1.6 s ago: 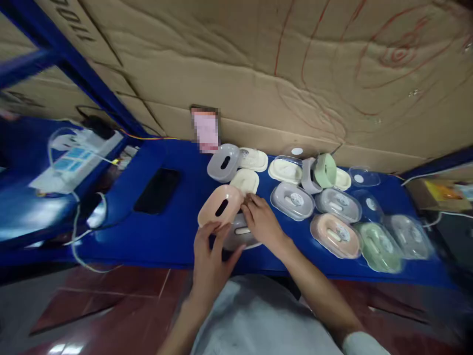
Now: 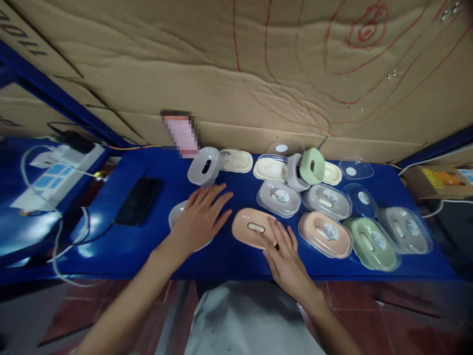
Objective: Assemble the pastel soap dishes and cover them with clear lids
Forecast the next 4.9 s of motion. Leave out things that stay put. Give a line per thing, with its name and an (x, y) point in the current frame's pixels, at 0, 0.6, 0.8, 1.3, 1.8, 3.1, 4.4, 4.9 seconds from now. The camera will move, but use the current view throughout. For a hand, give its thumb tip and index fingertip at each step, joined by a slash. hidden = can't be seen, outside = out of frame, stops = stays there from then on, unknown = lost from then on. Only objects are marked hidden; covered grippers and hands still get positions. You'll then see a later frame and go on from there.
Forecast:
peach soap dish tray: (255, 229) (257, 229) (258, 229) (255, 227) (259, 229) (233, 234) (188, 237) (188, 237)
clear lid with sticker: (236, 159) (240, 171) (240, 191) (257, 223) (260, 227) (240, 232) (194, 235) (194, 235)
cream soap dish base: (236, 162) (243, 168) (239, 175) (236, 183) (236, 183) (236, 183) (256, 232) (265, 236)
gray soap dish tray: (205, 167) (205, 167) (205, 167) (205, 167) (205, 167) (205, 167) (239, 201) (246, 218)
left hand: (229, 210)/(234, 195) (241, 192)/(252, 173) (248, 199)/(254, 185) (262, 250)/(278, 234) (252, 246)/(261, 224) (232, 250)/(237, 230) (230, 222)/(236, 217) (231, 241)/(244, 232)
right hand: (269, 252)/(256, 234) (267, 251)/(265, 228) (268, 251)/(273, 224) (268, 249)/(270, 225) (274, 251)/(272, 233) (259, 253)/(249, 233) (274, 260)/(273, 241) (276, 251)/(282, 229)

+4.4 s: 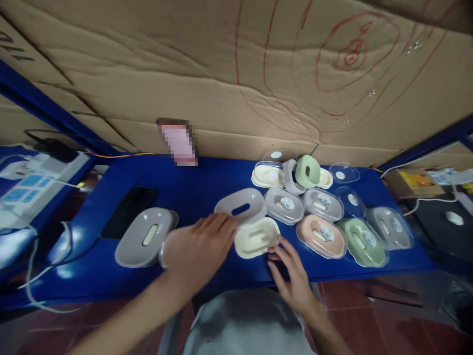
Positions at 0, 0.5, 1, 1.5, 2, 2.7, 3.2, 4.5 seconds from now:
cream soap dish base: (256, 238) (265, 241) hidden hidden hidden (264, 256) hidden hidden
gray soap dish tray: (240, 208) (247, 225) (259, 236) (255, 237) (256, 235) (255, 237) (264, 246) (258, 242)
clear lid with sticker: (269, 172) (269, 172) (269, 172) (269, 172) (268, 174) (329, 237) (279, 239) (260, 239)
left hand: (231, 229)/(237, 224) (233, 249)/(245, 238) (247, 258)/(257, 249) (244, 264)/(256, 253) (253, 258)/(258, 244) (244, 261)/(256, 247) (252, 272)/(262, 262) (243, 267)/(259, 253)
right hand: (275, 265)/(274, 246) (276, 256)/(282, 233) (279, 253)/(267, 243) (277, 248)/(267, 236) (262, 186)/(262, 175) (343, 259)/(347, 250) (304, 257)/(304, 237) (270, 260)/(272, 235)

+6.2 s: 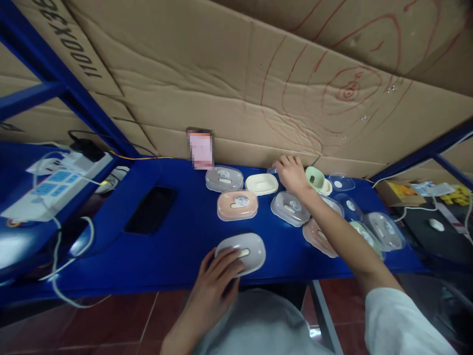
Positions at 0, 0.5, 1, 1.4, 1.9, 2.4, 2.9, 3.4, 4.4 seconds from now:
gray soap dish tray: (241, 253) (247, 243) (227, 232) (236, 232) (240, 252) (264, 254) (262, 249) (260, 248) (239, 244)
cream soap dish base: hidden (257, 268) (247, 258) (244, 266) hidden hidden hidden hidden hidden
clear lid with sticker: (279, 168) (270, 229) (285, 242) (292, 242) (292, 242) (267, 252) (263, 248) (261, 246) (240, 241)
left hand: (232, 275)/(246, 269) (243, 262)/(247, 258) (235, 272)/(236, 262) (234, 284)/(238, 276) (228, 271)/(233, 253) (248, 273)/(252, 244) (258, 267)/(260, 240) (255, 265)/(257, 243) (235, 259)/(229, 240)
right hand: (279, 168)/(275, 168) (284, 232)/(275, 223) (289, 266)/(292, 236) (252, 251)/(247, 238) (268, 267)/(251, 256) (281, 269)/(262, 263) (275, 262)/(266, 243) (271, 266)/(267, 243) (280, 264)/(274, 248)

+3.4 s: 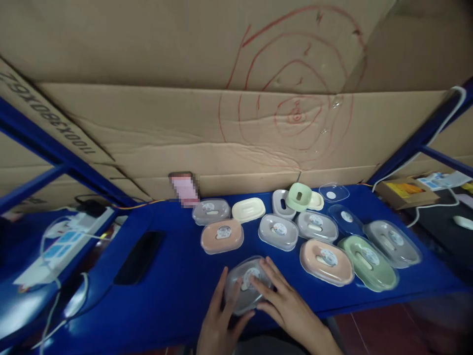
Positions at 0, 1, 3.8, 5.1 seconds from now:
gray soap dish tray: (247, 285) (226, 284) (175, 268) (175, 268)
clear lid with sticker: (249, 281) (227, 279) (176, 262) (176, 262)
cream soap dish base: (248, 210) (248, 210) hidden (250, 291)
gray soap dish tray: (283, 203) (283, 203) (241, 274) (244, 263)
left hand: (244, 306)/(240, 280) (221, 301)/(214, 279) (247, 301)/(251, 299) (241, 299)/(245, 283)
right hand: (262, 305)/(250, 279) (267, 303)/(260, 283) (253, 303)/(239, 285) (253, 303)/(243, 284)

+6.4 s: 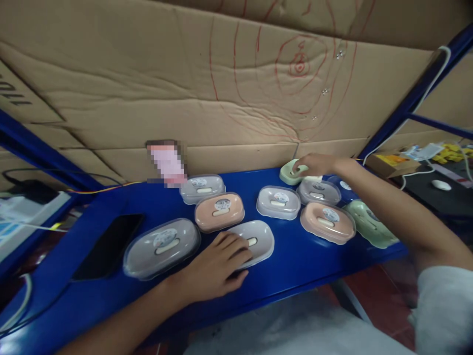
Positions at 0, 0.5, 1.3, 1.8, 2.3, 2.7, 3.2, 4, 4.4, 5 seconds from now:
gray soap dish tray: (250, 243) (250, 242) (250, 242) (247, 244) (247, 248) (248, 245) (248, 245) (239, 179) stops
clear lid with sticker: (328, 168) (327, 167) (322, 159) (262, 201) (249, 243) (250, 238) (250, 239) (238, 175) stops
gray soap dish with clear lid: (278, 203) (278, 203) (278, 203) (278, 203) (278, 203) (278, 203) (278, 203) (273, 199) (257, 241) (253, 232)
green soap dish tray: (293, 172) (284, 172) stops
left hand: (244, 269)/(251, 262) (249, 268)/(252, 259) (250, 266)/(252, 259) (245, 263)/(248, 244) (251, 269)/(253, 239) (250, 267)/(249, 235) (252, 265)/(247, 251) (248, 267)/(258, 256) (250, 266)/(260, 243) (247, 256)/(256, 228)
right hand: (299, 172)/(296, 169) (318, 177)/(312, 174) (316, 156)/(318, 155) (282, 206)/(275, 190) (261, 258)/(249, 226) (261, 258)/(244, 232) (265, 263)/(244, 240) (265, 204)/(262, 184) (260, 241)/(242, 219) (261, 253)/(248, 218)

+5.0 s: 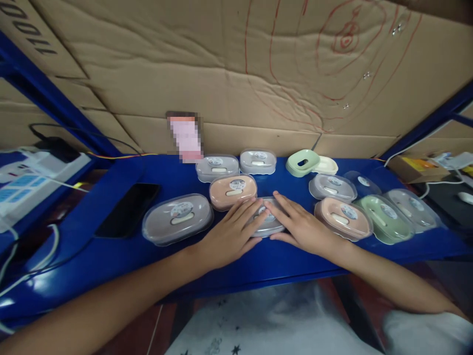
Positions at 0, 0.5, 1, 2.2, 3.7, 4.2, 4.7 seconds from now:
gray soap dish with clear lid: (267, 217) (266, 216) (273, 202) (281, 182) stops
green soap dish tray: (302, 162) (301, 164) (287, 178) (271, 214) (264, 222) (267, 227) (267, 226)
cream soap dish base: (326, 166) (326, 166) (326, 166) (307, 153) hidden hidden hidden
gray soap dish with clear lid: (333, 187) (333, 187) (333, 187) (333, 187) (328, 188) (317, 176) (317, 176)
left hand: (260, 238)/(272, 213) (259, 240)/(266, 235) (267, 241)/(272, 217) (262, 239)/(266, 223) (258, 241)/(259, 232) (260, 246)/(260, 237) (260, 247)/(260, 237)
right hand: (273, 238)/(266, 203) (298, 174)/(293, 163) (298, 194)/(292, 183) (312, 168)/(314, 167) (320, 200)/(310, 190) (355, 177)/(356, 166) unknown

